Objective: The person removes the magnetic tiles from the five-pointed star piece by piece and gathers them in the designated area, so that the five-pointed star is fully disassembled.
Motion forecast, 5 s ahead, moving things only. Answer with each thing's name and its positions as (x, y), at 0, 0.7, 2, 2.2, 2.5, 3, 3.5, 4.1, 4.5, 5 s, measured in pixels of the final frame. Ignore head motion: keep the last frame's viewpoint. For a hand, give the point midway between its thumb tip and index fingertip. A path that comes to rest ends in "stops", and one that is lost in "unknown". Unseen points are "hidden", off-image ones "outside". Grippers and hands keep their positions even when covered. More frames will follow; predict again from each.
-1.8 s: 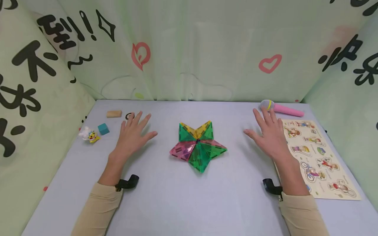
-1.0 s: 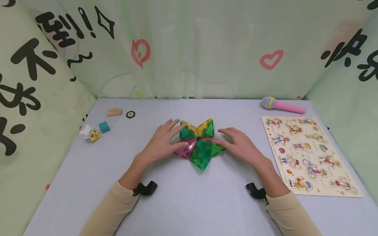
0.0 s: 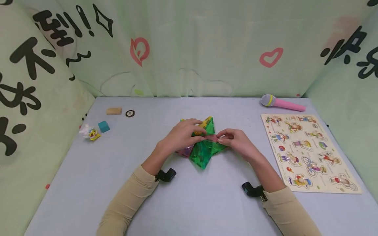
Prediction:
right hand: (222, 138) (226, 134) (250, 120) (235, 132) (225, 147) (225, 146) (245, 134) (245, 131) (221, 137) (220, 134)

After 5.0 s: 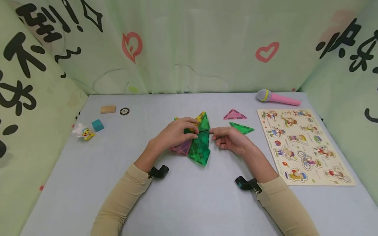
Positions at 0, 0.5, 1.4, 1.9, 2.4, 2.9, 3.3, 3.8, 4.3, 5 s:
left hand: (203, 135) (202, 136) (198, 140) (191, 139) (192, 139) (191, 141) (192, 143) (194, 149) (194, 155) (194, 151)
right hand: (216, 131) (213, 134) (228, 124) (214, 128) (196, 149) (199, 147) (201, 144) (210, 142) (245, 143) (204, 156)

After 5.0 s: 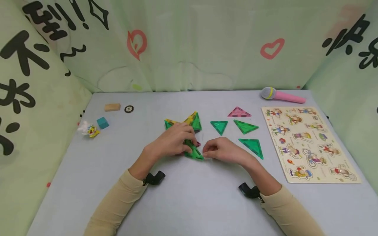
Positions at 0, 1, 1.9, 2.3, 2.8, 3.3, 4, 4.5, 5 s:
left hand: (199, 149) (200, 141) (196, 139) (194, 138) (191, 136) stops
right hand: (209, 153) (213, 150) (243, 154) (210, 144) (200, 135) (199, 138) (209, 132) (213, 132) (202, 122)

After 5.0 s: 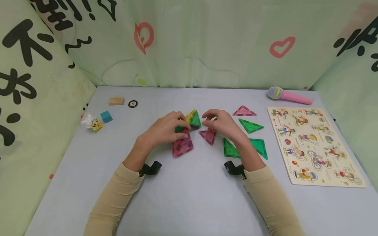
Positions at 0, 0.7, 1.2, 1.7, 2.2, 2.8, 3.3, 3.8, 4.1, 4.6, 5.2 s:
left hand: (194, 134) (193, 134) (193, 135) (191, 126) (192, 122) (193, 127) (192, 129) (189, 130) (188, 130) (188, 132) (188, 134)
right hand: (207, 120) (202, 115) (205, 117) (202, 117) (200, 116) (201, 115) (225, 96) (232, 100) (204, 118) (197, 122) (210, 97)

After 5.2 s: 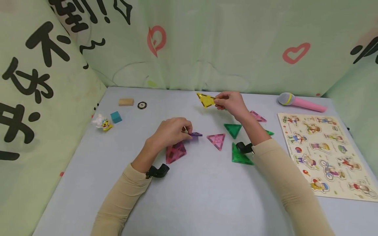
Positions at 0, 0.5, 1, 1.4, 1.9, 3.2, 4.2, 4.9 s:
left hand: (196, 136) (196, 136) (196, 136) (195, 135) (187, 133) (180, 142) (187, 141) (187, 142)
right hand: (219, 100) (218, 103) (203, 130) (210, 122) (218, 119) (188, 140) (190, 140) (192, 139)

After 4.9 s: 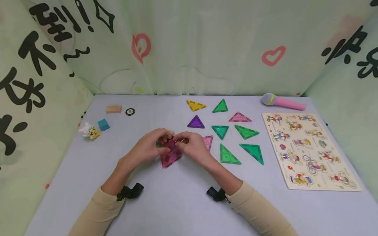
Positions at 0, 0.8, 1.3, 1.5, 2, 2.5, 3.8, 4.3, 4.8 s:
left hand: (176, 144) (176, 145) (177, 144) (177, 143) (174, 143) (170, 142) (154, 126) (162, 101) (162, 128)
right hand: (180, 141) (179, 143) (179, 147) (179, 146) (177, 146) (177, 147) (181, 150) stops

